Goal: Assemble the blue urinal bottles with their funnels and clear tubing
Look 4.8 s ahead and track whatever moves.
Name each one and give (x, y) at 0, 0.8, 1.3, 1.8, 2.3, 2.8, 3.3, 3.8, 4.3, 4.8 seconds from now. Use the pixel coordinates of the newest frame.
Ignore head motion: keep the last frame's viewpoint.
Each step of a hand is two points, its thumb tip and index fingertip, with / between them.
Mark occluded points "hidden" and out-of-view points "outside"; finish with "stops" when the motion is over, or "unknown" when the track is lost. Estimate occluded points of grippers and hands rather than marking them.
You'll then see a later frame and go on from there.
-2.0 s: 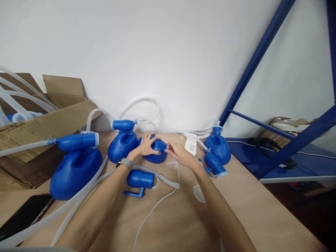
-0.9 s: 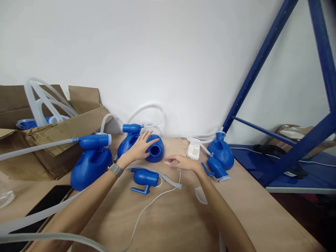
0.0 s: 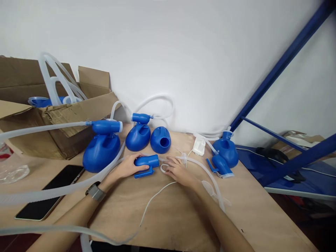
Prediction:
blue funnel with handle: (147, 162) (152, 172) (153, 169) (144, 164) (145, 164) (147, 165) stops
white plastic ring: (165, 168) (165, 171) (165, 165) (154, 163) (155, 164) (156, 165) (158, 163) (161, 160) stops
white plastic ring: hidden (179, 168) (179, 168) (179, 168) (179, 168) (180, 169) (172, 155) (165, 142) (165, 144) (166, 148)
left hand: (148, 167)/(146, 157) (154, 176)/(152, 168) (154, 176)/(153, 163) (142, 159)/(141, 146) (158, 162)/(162, 153) (154, 170)/(155, 157) (169, 156)/(172, 141) (167, 146)/(169, 137) (169, 145)/(168, 137) (165, 143)/(167, 141)
right hand: (164, 171)/(164, 173) (159, 176)/(157, 159) (160, 165)/(159, 156) (177, 169)/(176, 166) (176, 149)/(174, 148) (179, 172)/(174, 166) (168, 143)/(166, 141) (167, 145)/(166, 137) (169, 143)/(166, 140) unknown

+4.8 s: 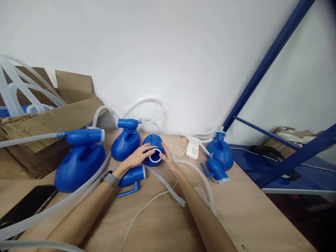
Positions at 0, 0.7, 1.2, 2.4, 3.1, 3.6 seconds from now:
blue funnel with handle: (132, 176) (132, 176) (132, 176) (132, 176) (138, 182) (132, 178)
white plastic ring: (144, 172) (144, 172) (144, 172) (144, 172) (151, 181) (147, 170)
translucent funnel lid: (201, 195) (201, 195) (201, 195) (201, 195) (198, 195) (160, 173)
left hand: (154, 150)/(157, 147) (153, 148)/(158, 150) (155, 153)/(157, 148) (156, 150)/(157, 149) (141, 189)/(146, 168) (136, 183)/(139, 164)

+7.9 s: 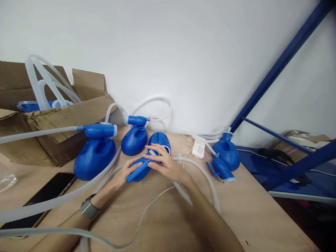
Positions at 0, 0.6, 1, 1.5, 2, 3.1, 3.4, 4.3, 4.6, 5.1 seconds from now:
blue urinal bottle: (159, 141) (159, 141) (159, 141) (162, 145) (163, 145) (164, 145) (163, 144) (162, 144) (162, 145) (164, 147)
blue funnel with handle: (140, 169) (146, 172) (156, 171) stops
white plastic ring: (166, 149) (166, 149) (166, 149) (174, 151) hidden hidden hidden hidden hidden hidden
translucent funnel lid: (152, 154) (160, 171) (169, 168) stops
clear tubing with cap: (212, 185) (212, 185) (215, 149) (215, 149) (212, 148) (210, 144) (208, 143) (208, 143) (209, 144) (214, 149)
left hand: (140, 162)/(143, 157) (145, 180)/(147, 162) (157, 155)/(155, 141) (168, 155)/(166, 143) (173, 155)/(171, 144) (172, 157)/(172, 142) (171, 154)/(172, 144) (169, 153)/(171, 147) (169, 153)/(172, 146) (162, 160)/(164, 146)
right hand: (146, 164)/(140, 158) (180, 164)/(175, 151) (185, 149)/(183, 136) (180, 158)/(177, 141) (180, 157)/(181, 136) (174, 153)/(172, 139) (173, 153)/(171, 140) (173, 152)/(170, 143) (171, 155)/(172, 136) (185, 153)/(186, 145)

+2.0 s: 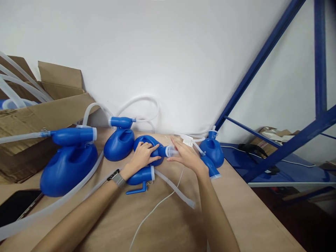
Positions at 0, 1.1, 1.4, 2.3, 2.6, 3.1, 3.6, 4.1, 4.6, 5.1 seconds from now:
blue urinal bottle: (149, 148) (150, 147) (149, 147) (149, 147) (149, 147) (151, 149) (150, 150) (150, 147) (154, 138) (157, 146)
blue funnel with handle: (140, 176) (140, 176) (140, 176) (140, 176) (140, 176) (140, 176) (146, 179) (151, 176) (143, 155) (138, 143)
translucent funnel lid: (153, 173) (153, 173) (153, 173) (153, 173) (153, 173) (153, 173) (160, 179) (162, 178) (152, 152) (143, 137)
clear tubing with cap: (198, 148) (196, 144) (195, 143) (194, 143) (195, 144) (200, 149) (200, 151) (200, 160) (199, 218) (201, 184)
left hand: (161, 157)/(159, 145) (160, 159)/(160, 143) (159, 156)/(160, 145) (156, 155)/(159, 148) (157, 155)/(160, 147) (149, 163)/(152, 148) (145, 192)/(156, 167) (146, 190)/(159, 161) (144, 170)/(152, 144) (144, 155)/(144, 128)
right hand: (167, 158)/(168, 137) (161, 155)/(160, 140) (160, 155)/(158, 141) (161, 154)/(157, 145) (158, 157)/(159, 137) (173, 154)/(173, 146) (170, 153)/(169, 139) (164, 154)/(160, 147) (163, 148)/(161, 140) (162, 183)/(149, 167)

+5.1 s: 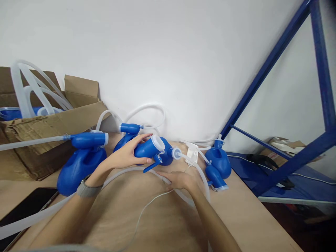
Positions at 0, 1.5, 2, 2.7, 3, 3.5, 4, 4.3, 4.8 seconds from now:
blue funnel with handle: (148, 148) (144, 151) (148, 150) (149, 155) (150, 161) (147, 145) (139, 137) (141, 139) (144, 139)
translucent funnel lid: (158, 143) (146, 138) (147, 139) (141, 147) (132, 160) (129, 141) (119, 134) (121, 133) (124, 131)
clear tubing with cap: (207, 193) (211, 226) (214, 226) (206, 234) (206, 234) (208, 236) (212, 234) (211, 236) (180, 237)
left hand: (152, 160)/(152, 134) (151, 150)/(147, 135) (156, 151)/(144, 135) unknown
right hand: (167, 190)/(155, 173) (205, 141)/(205, 136) (228, 168)/(214, 128) (175, 151)/(176, 141) (174, 150)/(176, 140) (173, 155)/(176, 140) (180, 155)/(179, 141) (183, 156)/(173, 147) (181, 157)/(174, 151)

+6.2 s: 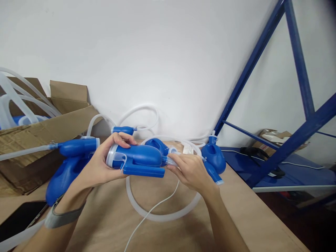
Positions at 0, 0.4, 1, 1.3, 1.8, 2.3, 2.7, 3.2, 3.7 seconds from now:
blue funnel with handle: (138, 157) (143, 174) (147, 161) (144, 157) (127, 142) (130, 145) (130, 145) (134, 147) (141, 151)
translucent funnel lid: (111, 155) (109, 170) (125, 153) (121, 152) (101, 140) (104, 141) (104, 141) (109, 143) (119, 148)
left hand: (133, 170)/(127, 149) (138, 193)/(132, 159) (149, 164)/(137, 148) (148, 163)/(135, 145) (126, 139)/(116, 135) (129, 141)/(120, 135) (128, 141)/(120, 134) (133, 145)/(124, 136) (143, 150)/(132, 142)
right hand: (167, 165)/(168, 158) (180, 176)/(178, 177) (169, 170)/(169, 165) (165, 162)/(164, 154) (179, 147)/(168, 150) (185, 146)/(168, 151) (182, 147)/(170, 156) (172, 151)/(167, 160) (161, 156)/(157, 167)

